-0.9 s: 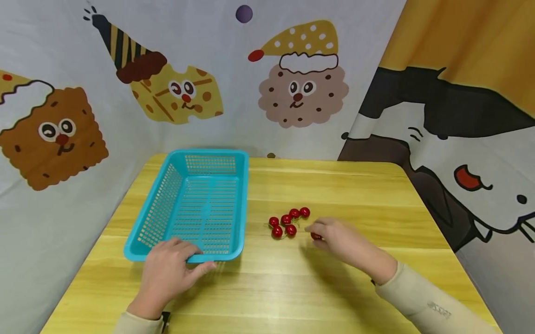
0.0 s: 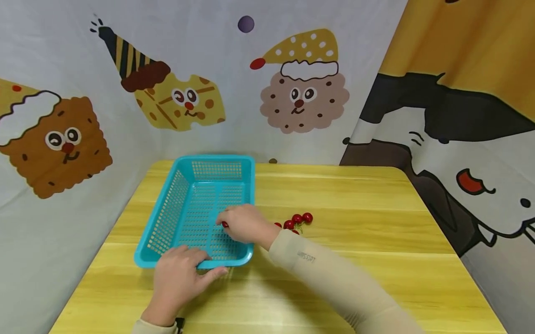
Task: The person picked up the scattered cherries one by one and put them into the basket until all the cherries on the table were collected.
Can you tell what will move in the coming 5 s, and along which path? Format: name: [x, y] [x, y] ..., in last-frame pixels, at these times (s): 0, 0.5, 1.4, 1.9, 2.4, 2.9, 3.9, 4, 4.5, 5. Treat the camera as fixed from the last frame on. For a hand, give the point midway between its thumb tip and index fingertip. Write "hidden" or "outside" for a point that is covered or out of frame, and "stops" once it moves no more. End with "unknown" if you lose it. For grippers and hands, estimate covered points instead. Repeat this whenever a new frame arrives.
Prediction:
red cherry: [226, 224] [228, 226] [233, 232] stops
red cherry: [294, 235] [294, 235] [295, 237] [295, 239] [292, 213] [227, 223] [240, 252] stops
right hand: [221, 227] [222, 227] [278, 224] [290, 243] [284, 216] [219, 225] [222, 231] [222, 230] [250, 199] [282, 231]

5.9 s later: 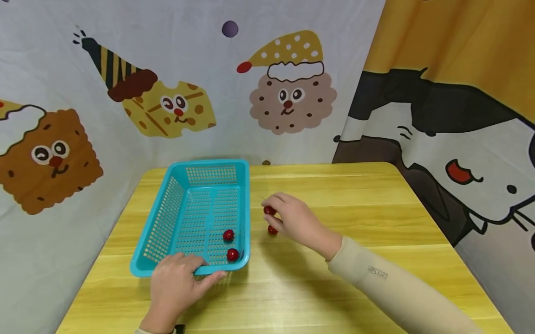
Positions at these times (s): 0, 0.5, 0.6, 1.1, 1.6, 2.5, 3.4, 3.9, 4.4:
red cherry: [269, 211] [224, 234] [223, 233] [227, 235] [218, 257] stops
red cherry: [284, 226] [284, 226] [284, 226] [284, 226] [284, 226] hidden hidden [236, 196] [215, 230]
right hand: [263, 215] [218, 238] [219, 238] [220, 239] [217, 240] [256, 207] [274, 230] [229, 200] [209, 234]

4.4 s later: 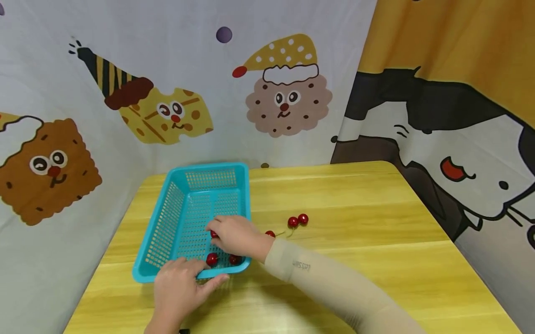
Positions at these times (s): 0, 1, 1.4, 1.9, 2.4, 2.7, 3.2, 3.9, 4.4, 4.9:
red cherry: [215, 234] [221, 246] [223, 251] stops
red cherry: [270, 235] [270, 235] [270, 235] hidden hidden hidden hidden [217, 229] [222, 233] [223, 234]
right hand: [209, 238] [210, 239] [210, 236] [227, 214] [261, 233] [262, 240] [263, 237] [213, 231] [215, 236] [215, 238]

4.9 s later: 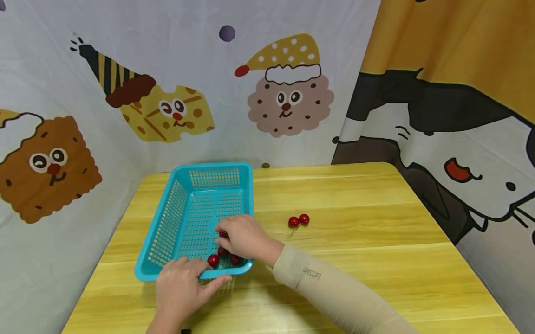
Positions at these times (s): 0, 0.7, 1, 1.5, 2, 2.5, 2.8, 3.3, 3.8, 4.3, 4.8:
red cherry: [224, 234] [228, 227] stops
red cherry: [293, 222] [293, 222] [293, 222] [293, 222] [293, 222] [294, 223] [293, 224] [254, 203] [225, 237] [228, 243] hidden
right hand: [216, 238] [219, 231] [238, 215] [287, 199] [295, 211] [293, 225] [292, 226] [252, 206] [222, 240] stops

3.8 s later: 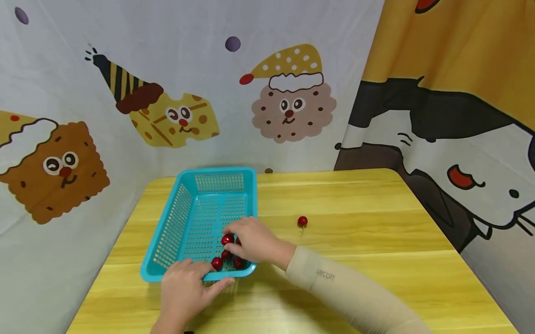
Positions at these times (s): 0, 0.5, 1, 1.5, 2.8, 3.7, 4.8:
red cherry: [227, 239] [230, 245] hidden hidden [242, 252] stops
red cherry: [302, 221] [302, 221] [302, 221] [302, 221] [302, 221] hidden [282, 217]
right hand: [225, 242] [225, 243] [226, 244] [226, 243] [247, 224] [290, 226] [275, 220]

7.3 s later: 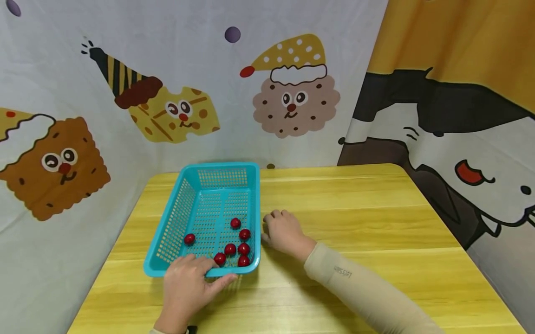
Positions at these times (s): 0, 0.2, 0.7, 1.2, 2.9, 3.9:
red cherry: [243, 262] [243, 262] [243, 262] [243, 262] [243, 262] [236, 250]
left hand: [224, 277] [224, 276] [224, 277] [223, 277] [224, 276] [215, 270]

